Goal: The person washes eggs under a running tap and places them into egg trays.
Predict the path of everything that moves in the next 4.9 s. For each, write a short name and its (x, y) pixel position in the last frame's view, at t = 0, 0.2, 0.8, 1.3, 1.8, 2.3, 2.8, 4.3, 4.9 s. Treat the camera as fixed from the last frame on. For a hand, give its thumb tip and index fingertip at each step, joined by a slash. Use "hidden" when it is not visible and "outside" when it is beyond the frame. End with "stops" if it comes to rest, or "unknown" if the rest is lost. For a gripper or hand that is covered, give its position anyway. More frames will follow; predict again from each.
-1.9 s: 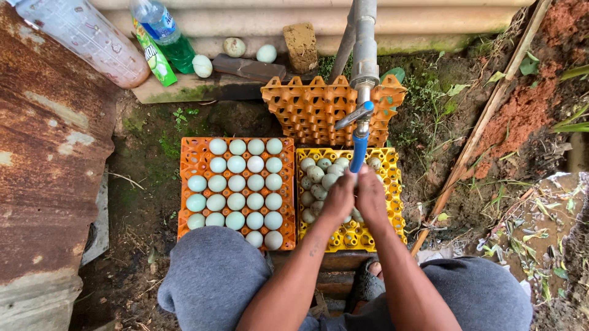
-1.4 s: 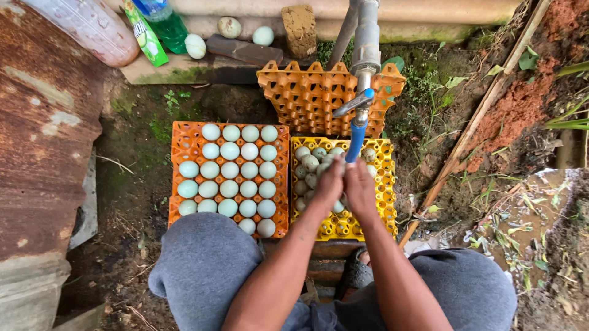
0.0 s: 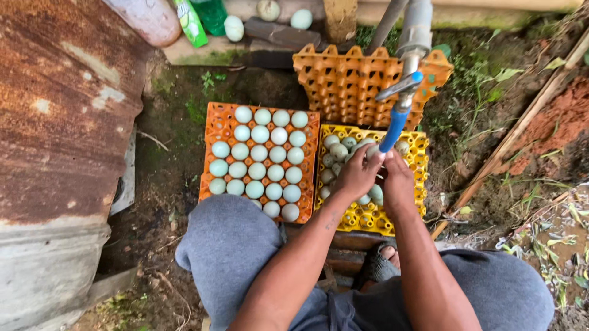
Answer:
pale blue-green egg: (375, 154) (378, 153) (367, 157) (219, 126) (214, 126) (220, 127) (225, 127) stops
left hand: (384, 153)/(376, 143) (378, 153)/(381, 138) (369, 169)/(364, 144) (229, 132)/(217, 122) (222, 131)/(218, 120) (228, 129)/(221, 119) (229, 131)/(220, 116) (371, 140)/(373, 142) (374, 144)/(381, 153)
right hand: (390, 153)/(386, 143) (381, 151)/(378, 143) (385, 155)/(375, 155) (369, 160)/(367, 156) (373, 164)/(372, 159) (377, 166)/(380, 159) (365, 168)/(371, 158) (368, 171)/(377, 151) (390, 147)/(385, 141)

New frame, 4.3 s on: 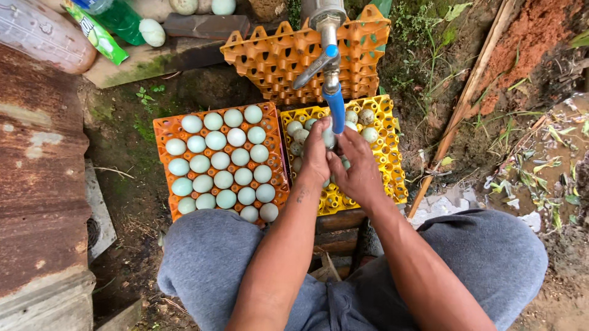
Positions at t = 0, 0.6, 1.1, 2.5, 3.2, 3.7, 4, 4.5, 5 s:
pale blue-green egg: (329, 136) (336, 143) (338, 145) (333, 138) (333, 148) (329, 140) (333, 148) stops
left hand: (328, 120)/(332, 120) (332, 124)/(342, 131) (334, 129)/(342, 129) (327, 126)/(334, 127) (329, 133)/(335, 139) (321, 132)/(326, 131) (328, 130)/(333, 127) (324, 132)/(331, 125) (323, 129)/(331, 124)
right hand: (331, 154)/(335, 132) (348, 124)/(344, 117) (369, 187)/(377, 177) (338, 144)/(334, 137) (341, 139)/(342, 136) (327, 157)/(322, 150) (345, 140)/(342, 136) (337, 148)/(336, 142) (373, 181)/(382, 180)

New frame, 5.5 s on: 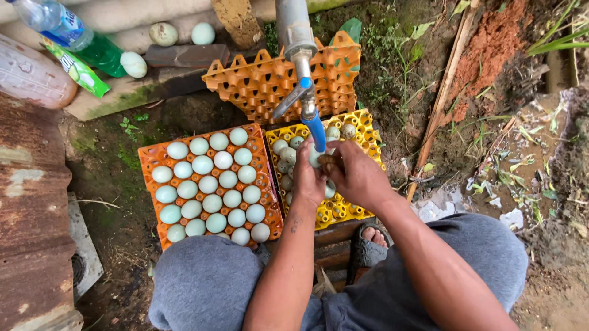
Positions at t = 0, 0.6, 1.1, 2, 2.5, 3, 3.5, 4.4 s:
small brown scrubbing pad: (327, 160) (331, 147) (328, 152) (322, 162) (330, 147) (330, 147) (331, 147) (336, 147)
left hand: (306, 144)/(309, 141) (314, 150)/(323, 153) (315, 147)/(321, 154) (313, 148)/(319, 156) (311, 144)/(319, 150) (295, 141)/(310, 142) (307, 144)/(318, 148) (311, 142)/(325, 151)
right hand: (330, 168)/(328, 146) (329, 146)/(329, 137) (319, 161)/(318, 152) (322, 159)/(320, 153) (328, 140)/(325, 132) (310, 168)/(306, 163) (326, 147)/(325, 140) (334, 146)/(334, 138)

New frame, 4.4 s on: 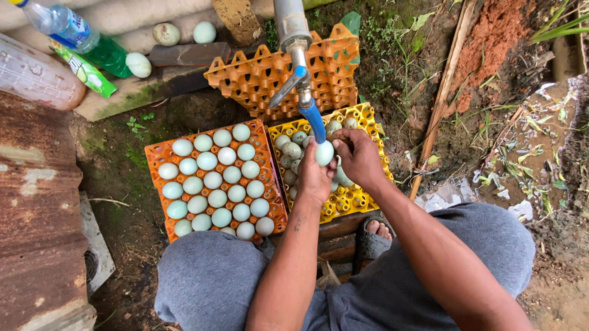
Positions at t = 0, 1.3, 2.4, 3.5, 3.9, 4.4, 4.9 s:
left hand: (313, 137)/(327, 145) (309, 140)/(322, 148) (307, 138)/(317, 138) (309, 134)/(316, 135) (309, 140)/(312, 133) (315, 141)/(315, 134) (315, 141)/(318, 135)
right hand: (336, 140)/(336, 132) (327, 145)/(325, 137) (325, 150)/(325, 138) (337, 139)/(337, 127) (332, 151)/(331, 137) (341, 136)/(337, 129) (340, 133)/(337, 126)

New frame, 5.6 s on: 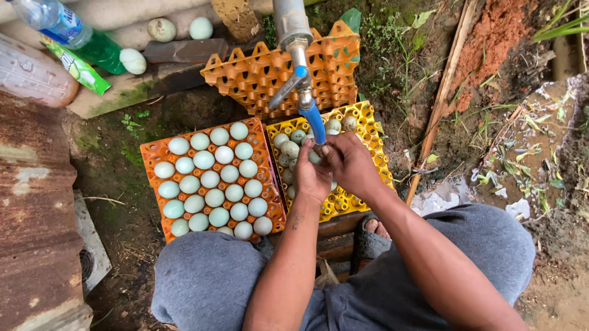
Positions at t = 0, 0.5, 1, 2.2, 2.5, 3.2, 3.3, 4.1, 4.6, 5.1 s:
pale blue-green egg: (316, 155) (316, 156) (316, 157) (316, 152) (321, 150) (317, 151) (318, 153) (319, 159) (316, 152) (174, 124)
small brown scrubbing pad: (321, 151) (321, 150) (317, 154) (328, 147) (340, 138) (328, 148) (332, 144) (331, 147) (354, 134) (373, 119)
left hand: (311, 141)/(316, 144) (307, 135)/(315, 141) (311, 136)/(315, 140) (305, 141)/(315, 137) (307, 140)/(317, 135) (303, 137)/(327, 139) (305, 139)/(326, 141) (300, 137)/(314, 146) (322, 145)/(312, 137) (194, 121)/(176, 113)
right hand: (325, 149)/(323, 143) (324, 150)/(322, 142) (317, 154)/(316, 149) (327, 148)/(328, 138) (342, 137)/(340, 129) (326, 151)/(325, 139) (331, 148)/(330, 138) (335, 149)/(332, 141) (354, 138)/(353, 128) (377, 123)/(367, 108)

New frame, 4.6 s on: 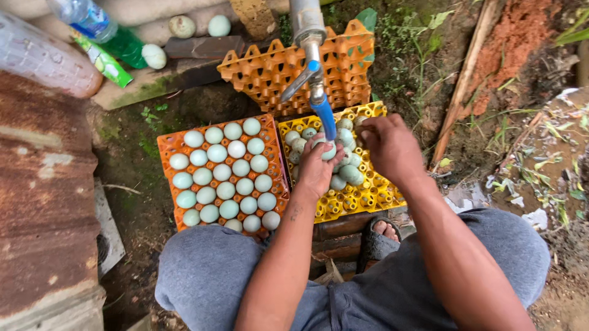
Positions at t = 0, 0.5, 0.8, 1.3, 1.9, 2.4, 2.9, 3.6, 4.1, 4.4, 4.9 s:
pale blue-green egg: (325, 149) (189, 116) (139, 141) (169, 141) (175, 139) (175, 139) (175, 139) hidden hidden hidden hidden
small brown scrubbing pad: (364, 131) (383, 117) (385, 132) (377, 138) (391, 140) (408, 139) (404, 154) (390, 159) (387, 165) (316, 210) hidden
empty orange egg tray: (300, 74) (300, 74) (300, 74) (300, 74) (302, 66) (316, 85) (318, 104) (278, 100) (197, 143) (204, 159) (209, 177)
left hand: (331, 142)/(322, 134) (208, 114)/(191, 106) (158, 140)/(139, 131) (177, 144)/(166, 131) (239, 81)/(218, 48) (256, 84)/(257, 77) (259, 110)/(261, 101) (226, 127)/(229, 123) (148, 195)/(159, 192) (166, 219)/(169, 231) (177, 242)/(178, 251)
right hand: (364, 136)/(363, 126) (386, 120)/(377, 105) (389, 132)/(380, 116) (377, 141)/(372, 131) (393, 142)/(385, 135) (411, 142)/(404, 133) (406, 154)/(400, 141) (385, 158)/(389, 114) (385, 165)/(376, 140) (296, 193)/(305, 177) (267, 215)/(279, 207)

